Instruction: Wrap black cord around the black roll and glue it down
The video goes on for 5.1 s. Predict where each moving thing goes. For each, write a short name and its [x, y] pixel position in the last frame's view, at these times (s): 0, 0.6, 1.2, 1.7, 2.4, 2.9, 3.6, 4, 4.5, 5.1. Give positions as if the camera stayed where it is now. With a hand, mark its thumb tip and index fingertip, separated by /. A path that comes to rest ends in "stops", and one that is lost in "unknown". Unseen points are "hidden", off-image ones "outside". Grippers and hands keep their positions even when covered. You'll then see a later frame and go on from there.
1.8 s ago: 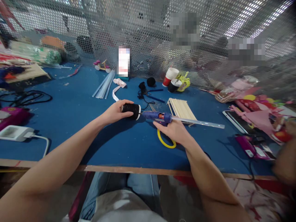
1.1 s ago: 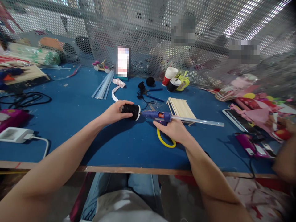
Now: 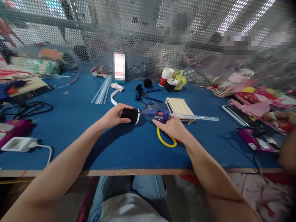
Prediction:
black cord-wrapped roll with white rim: [130, 115] [130, 116] [130, 115] [129, 115] [129, 114] [130, 114] [131, 114] [131, 113] [139, 123] [142, 128]
blue hot glue gun: [157, 115] [157, 114] [157, 115] [156, 116] [155, 118] [160, 113] [180, 101] [179, 104] [184, 108] [184, 108]
left hand: [131, 120]/[133, 109] [130, 122]/[133, 110] [131, 120]/[133, 109] [131, 119]/[132, 108] [131, 118]/[132, 108] [131, 118]/[132, 108] [132, 119]/[133, 107] [132, 118]/[133, 106] [138, 130]/[144, 115] [139, 135]/[147, 122]
right hand: [155, 121]/[158, 123] [155, 120]/[158, 124] [154, 121]/[157, 124] [154, 122]/[157, 125] [154, 125]/[158, 127] [155, 120]/[159, 125] [179, 103]/[184, 107] [187, 99]/[186, 102] [149, 101]/[143, 117] [144, 112]/[144, 115]

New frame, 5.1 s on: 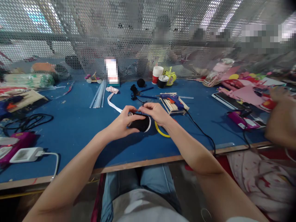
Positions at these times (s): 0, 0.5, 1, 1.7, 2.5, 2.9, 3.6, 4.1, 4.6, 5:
black cord-wrapped roll with white rim: [140, 123] [137, 120] [139, 121] [139, 119] [139, 117] [138, 115] [131, 109] [131, 114] [134, 117] [136, 120]
black cord: [141, 105] [149, 106] [147, 107] [143, 104] [143, 104] [144, 104] [142, 104] stops
left hand: [139, 130]/[145, 117] [138, 123]/[137, 113] [138, 127]/[138, 114] [139, 127]/[139, 112] [137, 123]/[137, 109] [136, 119]/[136, 108] [133, 114]/[128, 103] [132, 112]/[131, 104] [138, 123]/[137, 105] [138, 127]/[142, 111]
right hand: [140, 108]/[141, 111] [151, 96]/[152, 103] [147, 99]/[149, 105] [143, 104]/[146, 110] [143, 105]/[148, 110] [143, 108]/[146, 110] [146, 100]/[145, 109] [139, 111]/[140, 115] [138, 111]/[143, 115] [135, 118]/[143, 118]

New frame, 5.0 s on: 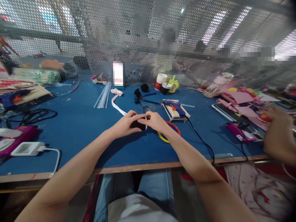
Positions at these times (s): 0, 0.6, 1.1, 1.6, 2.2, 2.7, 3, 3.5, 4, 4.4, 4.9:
black cord-wrapped roll with white rim: [139, 123] [139, 123] [136, 121] [137, 120] [133, 117] stops
blue hot glue gun: [176, 106] [176, 106] [175, 106] [175, 98] [157, 109] [155, 112] [154, 114] [154, 116] stops
left hand: [141, 130]/[146, 115] [141, 130]/[143, 117] [139, 127]/[140, 115] [139, 127]/[140, 115] [136, 123]/[135, 112] [135, 121]/[136, 111] stops
right hand: [139, 121]/[145, 121] [154, 102]/[149, 108] [175, 109]/[178, 110] [176, 107]/[180, 101] [156, 118]/[155, 119] [154, 119]/[160, 123] [154, 120]/[157, 122] [155, 121]/[160, 125] stops

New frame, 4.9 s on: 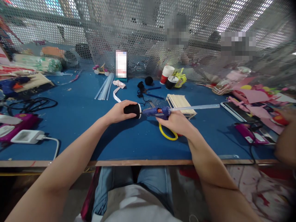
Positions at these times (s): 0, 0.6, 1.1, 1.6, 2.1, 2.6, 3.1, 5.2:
black cord-wrapped roll with white rim: [132, 110] [132, 112] [132, 112] [132, 111] [132, 110] [132, 111] [132, 111] [141, 119]
blue hot glue gun: [157, 112] [156, 106] [157, 103] [158, 108] [156, 112] [156, 113] [156, 114] [180, 102]
black cord: [144, 99] [144, 99] [144, 99] [144, 99] [144, 99] [144, 99] [144, 99] [147, 106]
left hand: [135, 115]/[137, 104] [135, 117]/[138, 106] [134, 119]/[137, 106] [134, 118]/[136, 106] [135, 116]/[135, 105] [135, 115]/[135, 105] [135, 116]/[135, 105] [142, 128]/[147, 111]
right hand: [158, 118]/[163, 121] [157, 112]/[162, 116] [157, 111]/[160, 115] [157, 115]/[166, 118] [157, 118]/[167, 122] [157, 118]/[163, 122] [157, 119]/[164, 122] [151, 106]/[147, 117]

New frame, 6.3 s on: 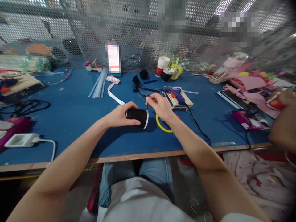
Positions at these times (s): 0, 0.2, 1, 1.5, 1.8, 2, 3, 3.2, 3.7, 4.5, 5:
black cord-wrapped roll with white rim: [137, 117] [138, 117] [138, 115] [138, 115] [138, 115] [138, 115] [132, 104] [133, 106] [134, 106] [138, 113] [143, 122]
black cord: [147, 102] [145, 101] [145, 100] [144, 100] [144, 100] [144, 99] [143, 97] [143, 98] [143, 99] [143, 99] [139, 100]
left hand: [139, 123]/[139, 111] [139, 124]/[139, 110] [139, 123]/[140, 108] [140, 123]/[140, 107] [140, 122]/[140, 107] [139, 122]/[140, 107] [136, 109]/[132, 97] [137, 111]/[133, 98] [137, 113]/[134, 100] [140, 121]/[138, 105] [143, 131]/[147, 113]
right hand: [146, 98]/[149, 102] [145, 99]/[148, 103] [144, 102]/[147, 106] [144, 103]/[147, 106] [144, 103]/[147, 106] [144, 103]/[147, 106] [147, 99]/[143, 104] [144, 103]/[142, 107] [143, 105]/[143, 108] [143, 103]/[144, 104] [139, 106]/[141, 108]

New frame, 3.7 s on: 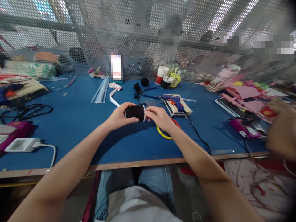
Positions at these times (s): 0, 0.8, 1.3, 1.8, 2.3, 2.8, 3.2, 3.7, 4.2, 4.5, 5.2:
black cord-wrapped roll with white rim: [135, 113] [139, 120] [144, 129] [138, 119] [138, 119] [131, 116] stops
blue hot glue gun: [174, 101] [174, 101] [174, 101] [173, 98] [172, 98] [167, 97] [160, 109] [158, 113] stops
black cord: [144, 105] [144, 106] [140, 107] [137, 102] stops
left hand: [139, 120]/[136, 107] [141, 127]/[140, 112] [144, 137]/[148, 120] [140, 127]/[140, 112] [140, 126]/[140, 113] [133, 124]/[133, 110] [132, 121]/[132, 111] [132, 120]/[131, 111] [132, 121]/[132, 111] [132, 122]/[132, 111] [132, 124]/[133, 112]
right hand: [145, 112]/[144, 115] [144, 111]/[145, 111] [141, 113]/[142, 114] [177, 101]/[178, 101] [175, 103]/[177, 102] [164, 105]/[166, 108] [157, 117]/[163, 123] [157, 120]/[160, 123] [157, 121]/[156, 121] [158, 120]/[156, 121] [158, 119]/[159, 121]

